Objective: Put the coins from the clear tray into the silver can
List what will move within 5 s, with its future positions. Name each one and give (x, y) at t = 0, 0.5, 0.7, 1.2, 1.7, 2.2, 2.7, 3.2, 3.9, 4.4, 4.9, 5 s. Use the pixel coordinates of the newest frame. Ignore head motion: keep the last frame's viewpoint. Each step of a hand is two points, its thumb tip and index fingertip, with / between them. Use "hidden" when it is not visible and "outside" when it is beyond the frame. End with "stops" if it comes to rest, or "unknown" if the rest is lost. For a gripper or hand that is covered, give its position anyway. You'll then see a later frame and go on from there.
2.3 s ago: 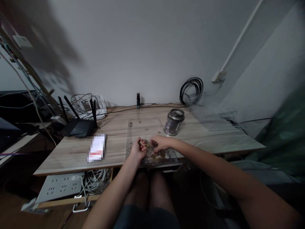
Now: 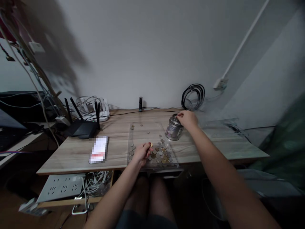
handful of coins: (148, 149) (147, 149) (148, 149) (148, 153) (150, 151) (155, 137) (149, 124) hidden hidden hidden hidden hidden
silver coin: hidden hidden hidden hidden (152, 144) (162, 128) hidden hidden hidden hidden hidden hidden
silver coin: hidden hidden hidden hidden hidden hidden hidden (155, 124) (177, 114) hidden hidden hidden
left hand: (152, 142)/(151, 146) (151, 142)/(150, 146) (151, 142)/(150, 146) (152, 144)/(155, 145) (153, 143)/(155, 148) (158, 128)/(159, 135) (150, 117)/(153, 122) (155, 122)/(155, 128) (152, 125)/(154, 124) (153, 120)/(153, 125) (154, 125)/(154, 125) (153, 124)/(154, 126)
right hand: (178, 117)/(178, 116) (182, 116)/(180, 115) (174, 120)/(171, 118) (163, 132)/(160, 132) (174, 117)/(174, 116) (161, 127)/(159, 127) (152, 115)/(151, 118) (180, 115)/(180, 116) (177, 113)/(176, 113) (155, 122)/(152, 122) (181, 117)/(180, 116) (179, 113)/(179, 112)

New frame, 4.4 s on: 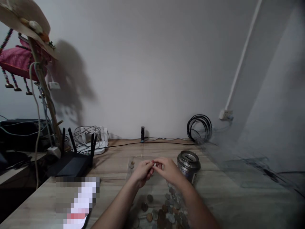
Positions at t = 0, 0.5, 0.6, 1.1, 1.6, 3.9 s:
dark coin: hidden hidden hidden (158, 160) (180, 150) hidden
left hand: (155, 160)/(155, 167) (157, 167)/(157, 167) (155, 165)/(157, 167) (150, 157)/(157, 164) (143, 155)/(153, 158) (148, 170)/(145, 168)
right hand: (157, 163)/(154, 162) (191, 156)/(189, 154) (188, 151)/(186, 149) (164, 158)/(163, 159) (178, 153)/(176, 151) (191, 154)/(189, 154)

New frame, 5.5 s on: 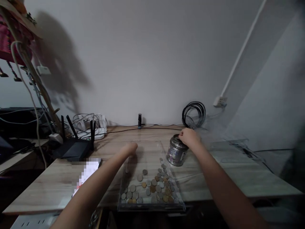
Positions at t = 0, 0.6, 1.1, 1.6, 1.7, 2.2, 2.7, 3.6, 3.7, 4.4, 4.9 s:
right hand: (182, 136)/(182, 136) (159, 141)/(158, 139) (181, 138)/(180, 137) (164, 161)/(163, 162) (164, 160)/(162, 162) (152, 166)/(151, 164) (148, 170)/(145, 168) (160, 142)/(156, 141) (159, 142)/(156, 143) (162, 158)/(161, 158) (152, 180)/(149, 178)

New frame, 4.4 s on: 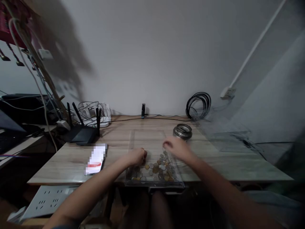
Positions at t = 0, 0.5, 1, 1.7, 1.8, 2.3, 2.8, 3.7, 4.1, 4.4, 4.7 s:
handful of coins: hidden hidden hidden (149, 157) (151, 158) (154, 142) (148, 139) (147, 137) (150, 140) (147, 138) (148, 137)
left hand: (142, 161)/(145, 159) (142, 166)/(143, 163) (142, 164)/(143, 163) (153, 151)/(153, 153) (154, 149)/(155, 155) (156, 140)/(159, 142) (152, 135)/(152, 136) (150, 134)/(152, 134) (154, 134)/(155, 138) (149, 135)/(153, 134) (147, 130)/(153, 133)
right hand: (166, 144)/(165, 144) (155, 164)/(152, 162) (159, 166)/(156, 164) (163, 173)/(161, 170) (159, 164)/(158, 163) (174, 129)/(173, 131) (177, 124)/(178, 123) (185, 124)/(183, 123) (155, 136)/(153, 134) (187, 125)/(186, 125) (188, 126)/(187, 126)

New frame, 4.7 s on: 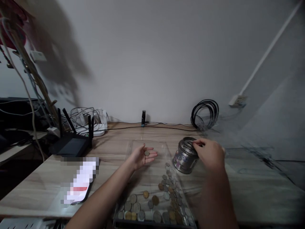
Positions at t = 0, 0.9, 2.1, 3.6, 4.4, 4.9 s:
handful of coins: hidden hidden hidden (172, 202) (134, 198) (143, 204)
left hand: (145, 144)/(153, 148) (151, 150)/(155, 152) (150, 152)/(153, 154) stops
right hand: (196, 142)/(194, 142) (194, 141)/(193, 142) (170, 177)/(168, 172) (176, 209)/(176, 207) (134, 206)/(133, 200) (145, 219)/(141, 214)

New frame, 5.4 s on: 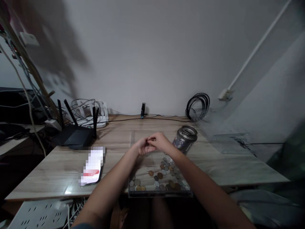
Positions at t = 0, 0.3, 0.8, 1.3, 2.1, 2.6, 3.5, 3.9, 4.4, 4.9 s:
handful of coins: (147, 143) (148, 142) (153, 142) (154, 147) (152, 145) (149, 145) hidden hidden hidden hidden
left hand: (152, 139)/(158, 142) (150, 138)/(156, 139) (154, 140)/(157, 142) (157, 142)/(160, 146) (152, 135)/(158, 142) (150, 135)/(159, 140) (150, 130)/(161, 134) (146, 130)/(153, 133) (150, 133)/(154, 135) (159, 143)/(162, 152)
right hand: (150, 142)/(148, 142) (155, 136)/(153, 137) (188, 128)/(186, 128) (168, 135)/(166, 135) (162, 138)/(161, 138) (184, 128)/(181, 128) (180, 129)/(179, 129) (184, 131)/(184, 132) (175, 168)/(172, 165) (160, 152)/(158, 152)

